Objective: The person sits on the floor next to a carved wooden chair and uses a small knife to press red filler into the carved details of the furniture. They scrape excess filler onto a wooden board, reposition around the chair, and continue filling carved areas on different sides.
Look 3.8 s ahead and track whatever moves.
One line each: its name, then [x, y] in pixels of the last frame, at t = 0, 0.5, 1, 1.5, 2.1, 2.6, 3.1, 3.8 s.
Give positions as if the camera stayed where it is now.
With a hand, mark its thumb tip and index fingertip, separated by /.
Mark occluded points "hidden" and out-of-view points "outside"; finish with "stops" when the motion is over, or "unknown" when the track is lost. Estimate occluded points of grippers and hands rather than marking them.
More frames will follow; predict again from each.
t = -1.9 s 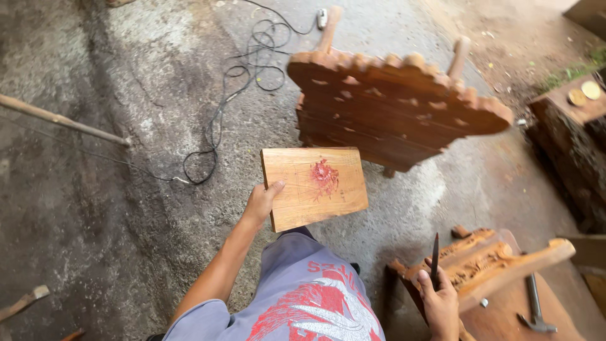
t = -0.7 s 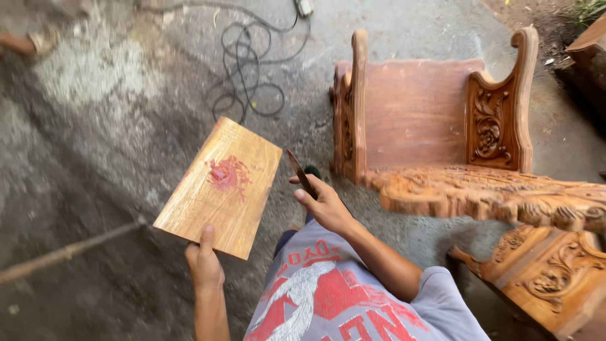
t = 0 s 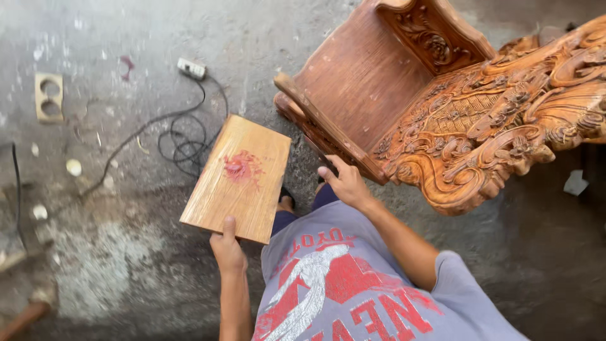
wooden board with red filler: [238, 179] [295, 60] [342, 55] [340, 66] [336, 77] [338, 78] [338, 75] [336, 82]
small knife: [324, 158] [360, 144] [347, 146] [321, 151] [318, 152] [321, 169] [321, 163] [336, 158]
left hand: [229, 217]/[231, 211] [273, 72]/[276, 77] [338, 49]/[340, 57] [325, 61]/[324, 67] [321, 75]/[307, 76] [316, 85]/[301, 76] [313, 88]/[304, 63] [311, 96]/[298, 69]
right hand: [321, 169]/[323, 159] [352, 149]/[351, 148] [345, 149]/[344, 152] [318, 155]/[316, 159] [315, 154]/[312, 156] [317, 171]/[313, 172] [317, 166]/[314, 166] [320, 152]/[333, 161]

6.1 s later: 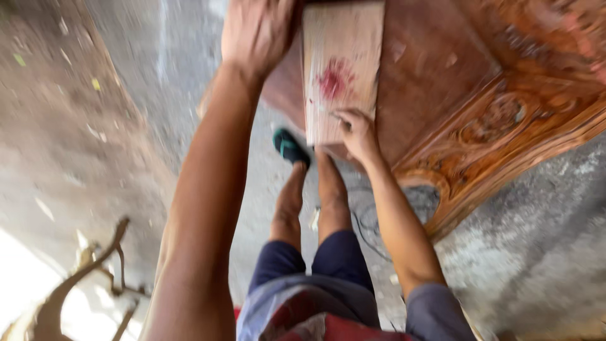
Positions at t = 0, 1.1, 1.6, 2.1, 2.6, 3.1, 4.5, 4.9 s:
small knife: [337, 117] outside outside outside outside outside outside outside
right hand: [340, 114]/[333, 101] outside outside outside outside outside outside outside

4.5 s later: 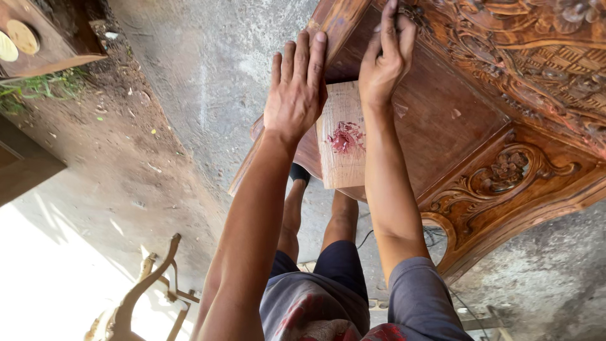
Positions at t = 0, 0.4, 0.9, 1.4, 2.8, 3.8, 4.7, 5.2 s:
small knife: [394, 9] [399, 12] [399, 10] hidden [420, 11] [421, 21] [384, 23] [374, 16]
right hand: [383, 32]/[393, 2] [400, 49]/[402, 16] [404, 44]/[402, 7] [414, 40]/[413, 6] [423, 34]/[433, 3] [408, 36]/outside [374, 36]/[390, 14] [370, 31]/[384, 10]

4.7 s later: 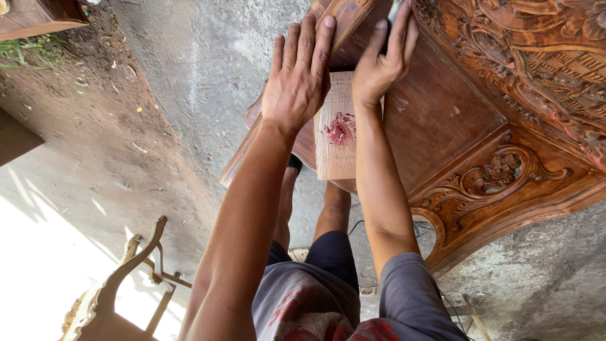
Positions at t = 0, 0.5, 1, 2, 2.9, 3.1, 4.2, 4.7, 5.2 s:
small knife: [395, 11] [385, 3] [389, 4] hidden [419, 10] [411, 11] [379, 122] [369, 138] [376, 142]
right hand: [382, 25]/[402, 2] [379, 19]/outside [387, 16]/outside [424, 24]/outside [421, 10]/outside [415, 12]/outside [383, 127]/[383, 116] [367, 149]/[365, 135] [372, 157]/[375, 141]

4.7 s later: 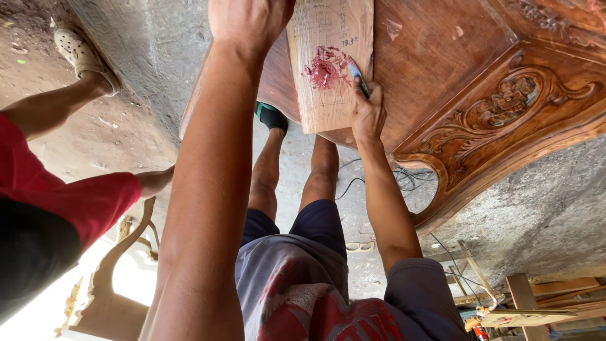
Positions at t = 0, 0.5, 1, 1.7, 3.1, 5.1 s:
small knife: [358, 77] [366, 82] [378, 30] outside outside [337, 91]
right hand: [357, 91]/[353, 74] [363, 101]/[365, 80] outside outside outside [347, 98]/[344, 85]

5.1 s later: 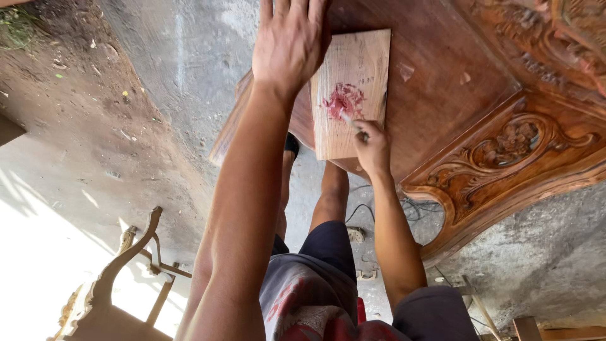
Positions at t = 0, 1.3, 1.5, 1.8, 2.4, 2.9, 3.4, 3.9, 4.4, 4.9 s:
small knife: [351, 122] outside hidden hidden hidden hidden hidden outside outside outside
right hand: [360, 130]/[358, 118] outside outside outside outside outside outside outside outside outside

